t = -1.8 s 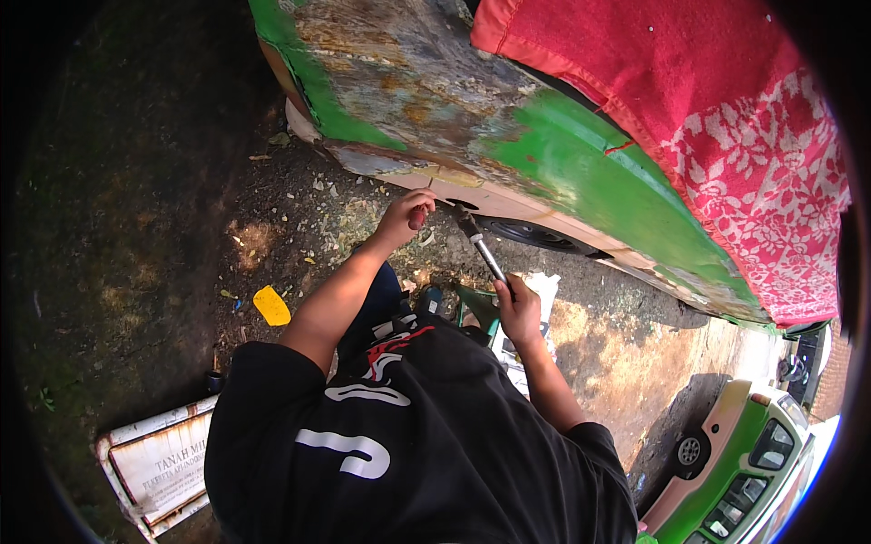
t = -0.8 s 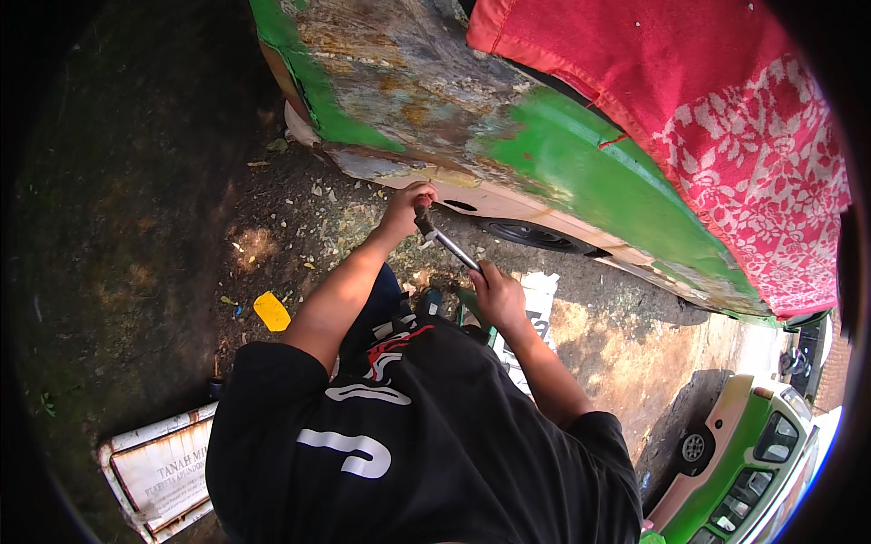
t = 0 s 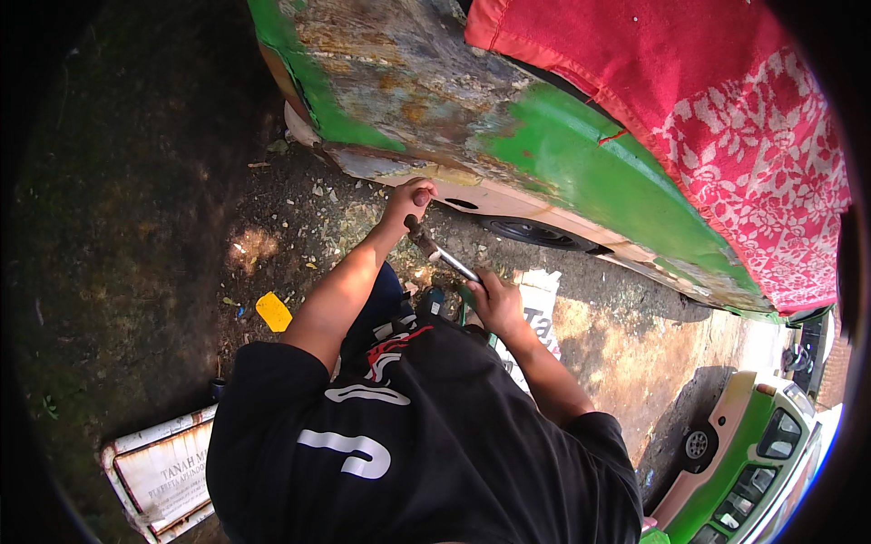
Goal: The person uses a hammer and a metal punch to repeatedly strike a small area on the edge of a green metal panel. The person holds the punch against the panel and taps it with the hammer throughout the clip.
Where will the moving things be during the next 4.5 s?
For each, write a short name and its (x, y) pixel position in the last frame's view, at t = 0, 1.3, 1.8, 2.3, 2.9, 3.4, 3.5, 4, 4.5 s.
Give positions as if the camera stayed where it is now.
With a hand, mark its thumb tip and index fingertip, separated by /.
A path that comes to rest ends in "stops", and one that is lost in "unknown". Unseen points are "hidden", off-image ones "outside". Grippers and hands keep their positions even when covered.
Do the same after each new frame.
hammer with steel shaft: (450, 260) (486, 259) (446, 241) (439, 251) (457, 248) (450, 251) (448, 249) (444, 244) (427, 223)
red-handled metal punch: (422, 196) (411, 207) (413, 197) (416, 209) (386, 209) (386, 205) (385, 207) (385, 204) (390, 196)
left hand: (429, 196)/(432, 192) (426, 203)/(426, 200) (425, 199)/(426, 195) (428, 205)/(433, 199) (390, 209)/(396, 199) (392, 203)/(398, 195) stops
right hand: (469, 281)/(476, 273) (496, 288)/(502, 284) (467, 271)/(471, 256) (464, 276)/(464, 256) (477, 278)/(481, 263) (469, 280)/(473, 267) (469, 279)/(473, 266) (464, 273)/(469, 260) (443, 248)/(445, 238)

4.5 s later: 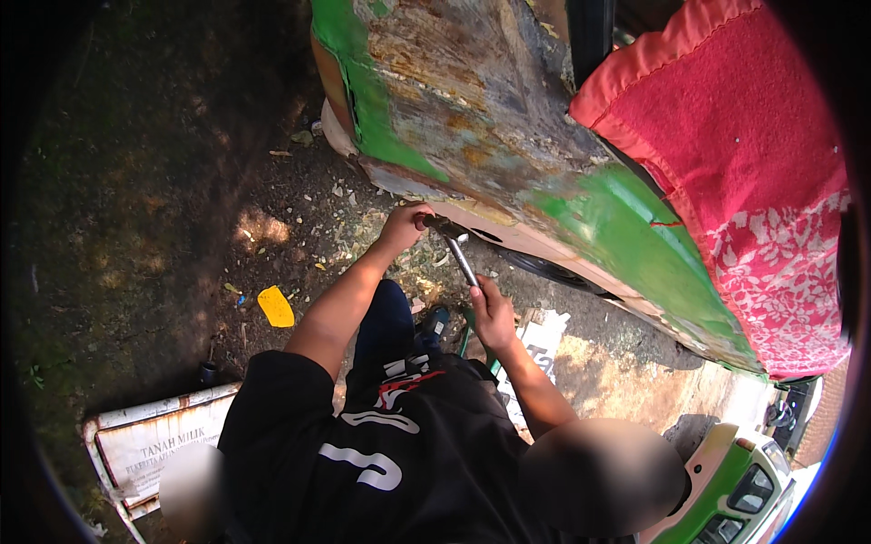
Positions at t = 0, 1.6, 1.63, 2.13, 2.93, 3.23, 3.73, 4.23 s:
hammer with steel shaft: (460, 260) (495, 253) (494, 253) (478, 254) (436, 247) (445, 252) (449, 243) (451, 252)
red-handled metal punch: (421, 219) (402, 230) (403, 230) (409, 219) (416, 204) stops
right hand: (472, 289)/(474, 277) (497, 285)/(499, 277) (497, 285)/(499, 277) (484, 281)/(489, 271) (450, 275)/(456, 260) (454, 274)/(460, 261) (460, 272)/(468, 259) (461, 276)/(467, 262)

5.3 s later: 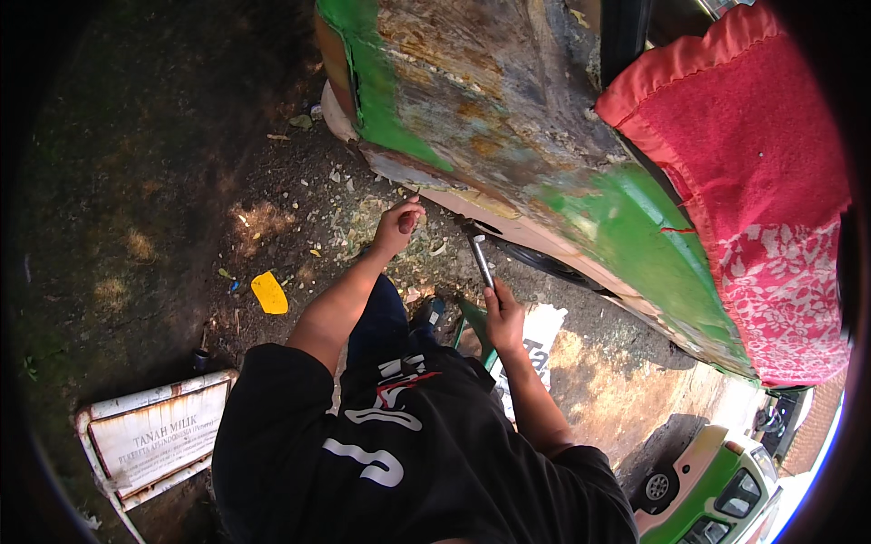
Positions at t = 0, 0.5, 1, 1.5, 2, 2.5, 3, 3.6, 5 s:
hammer with steel shaft: (482, 262) (461, 255) (456, 248) (447, 245) (509, 280) (494, 279) (501, 315) (483, 316) (477, 339)
red-handled metal punch: (408, 219) (413, 203) (419, 201) (413, 226) (420, 266) (427, 299) (427, 299) (427, 299) (388, 308)
left hand: (418, 215)/(422, 211) (418, 205)/(424, 202) (423, 203)/(427, 201) (408, 210)/(412, 211) (389, 277)/(388, 281) (379, 250)/(381, 249) (377, 253)/(380, 249) (411, 279)/(411, 272) (400, 315)/(398, 315)
right hand: (487, 291)/(493, 280) (471, 285)/(476, 273) (467, 279)/(473, 267) (462, 269)/(466, 262) (506, 306)/(502, 306) (495, 305)/(494, 300) (495, 344)/(494, 337) (474, 329)/(479, 326) (475, 359)/(477, 352)

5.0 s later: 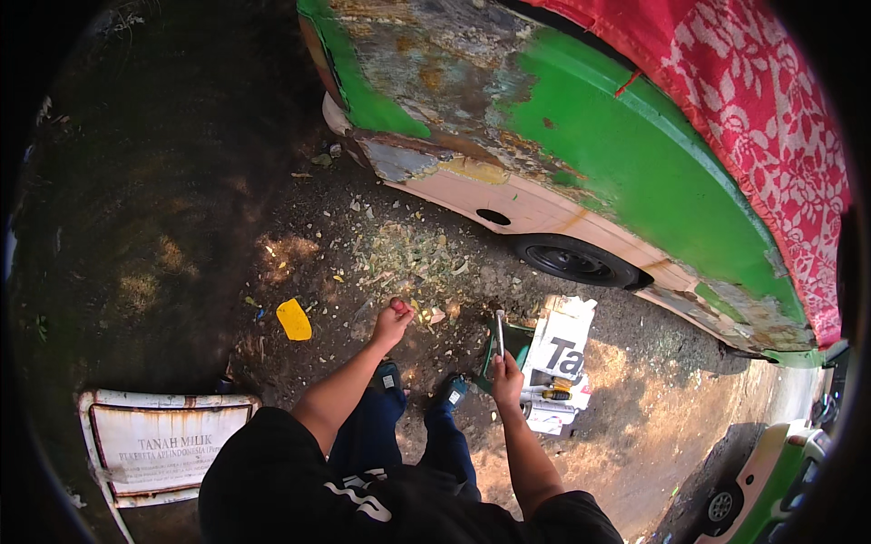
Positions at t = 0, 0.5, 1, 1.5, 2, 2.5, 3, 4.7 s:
hammer with steel shaft: (499, 336) (493, 284) (484, 228) (481, 215) (479, 198) (468, 221) (445, 208) (456, 220)
red-handled metal punch: (403, 309) (401, 260) (398, 199) (408, 183) (406, 191) (414, 194) (429, 189) (411, 201)
left hand: (414, 313)/(412, 313) (411, 269)/(408, 272) (404, 199)/(400, 194) (414, 180)/(409, 175) (412, 183)/(410, 176) (417, 187)/(416, 177) (425, 184)/(430, 177) (413, 193)/(417, 186)
right hand: (498, 358)/(501, 352) (494, 315)/(491, 314) (473, 261)/(471, 262) (473, 248)/(473, 249) (476, 229)/(480, 233) (462, 250)/(473, 249) (437, 234)/(447, 232) (450, 246)/(460, 245)

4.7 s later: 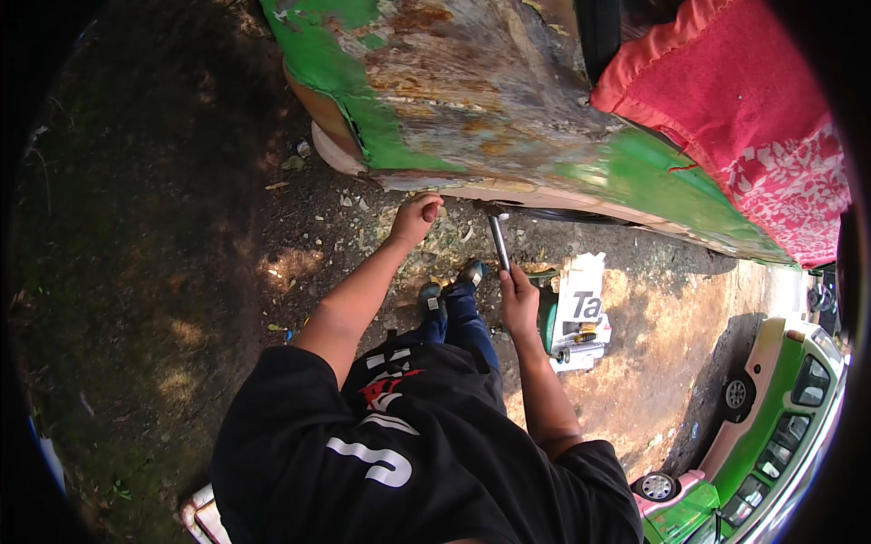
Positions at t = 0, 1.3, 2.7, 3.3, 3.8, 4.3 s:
hammer with steel shaft: (499, 243) (470, 241) (490, 245) (474, 242) (494, 236) (487, 240)
red-handled metal punch: (430, 211) (436, 194) (437, 210) (431, 199) (423, 213) (430, 207)
right hand: (503, 273)/(506, 264) (479, 268)/(485, 255) (494, 272)/(499, 263) (480, 270)/(484, 261) (497, 265)/(498, 260) (490, 268)/(493, 262)

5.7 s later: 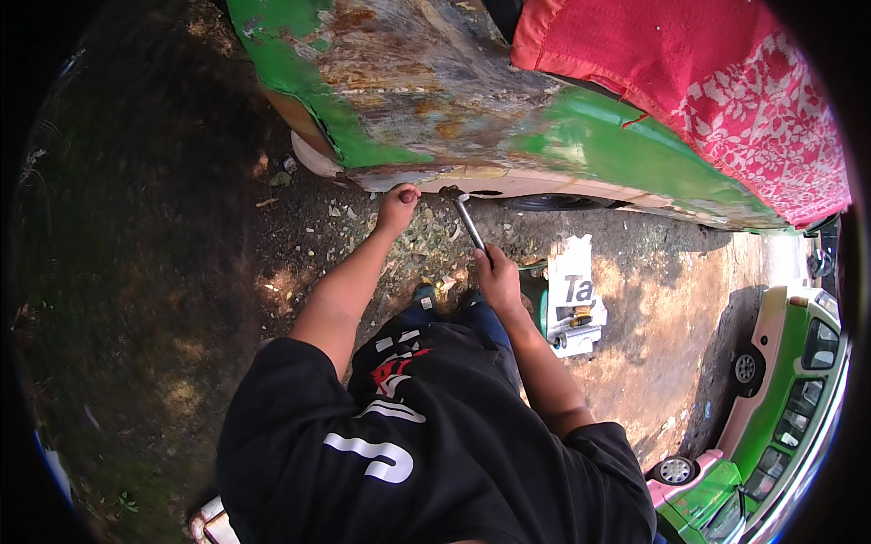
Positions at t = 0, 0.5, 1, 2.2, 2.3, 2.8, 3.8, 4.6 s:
hammer with steel shaft: (471, 227) (495, 218) (490, 221) (455, 231) (457, 236) (468, 230) (437, 226) (470, 237)
red-handled metal punch: (407, 196) (404, 213) (414, 213) (410, 214) (411, 217) (407, 212) (411, 200) (405, 215)
left hand: (416, 196)/(417, 194) (415, 213)/(415, 210) (421, 212)/(421, 207) (413, 212)/(418, 202) (417, 215)/(419, 205) (414, 209)/(416, 201) (417, 196)/(418, 194) (414, 212)/(412, 207)
right hand: (478, 253)/(482, 249) (504, 246)/(505, 245) (499, 245)/(502, 244) (471, 251)/(474, 241) (473, 255)/(475, 245) (480, 250)/(483, 244) (456, 247)/(458, 235) (487, 258)/(488, 249)

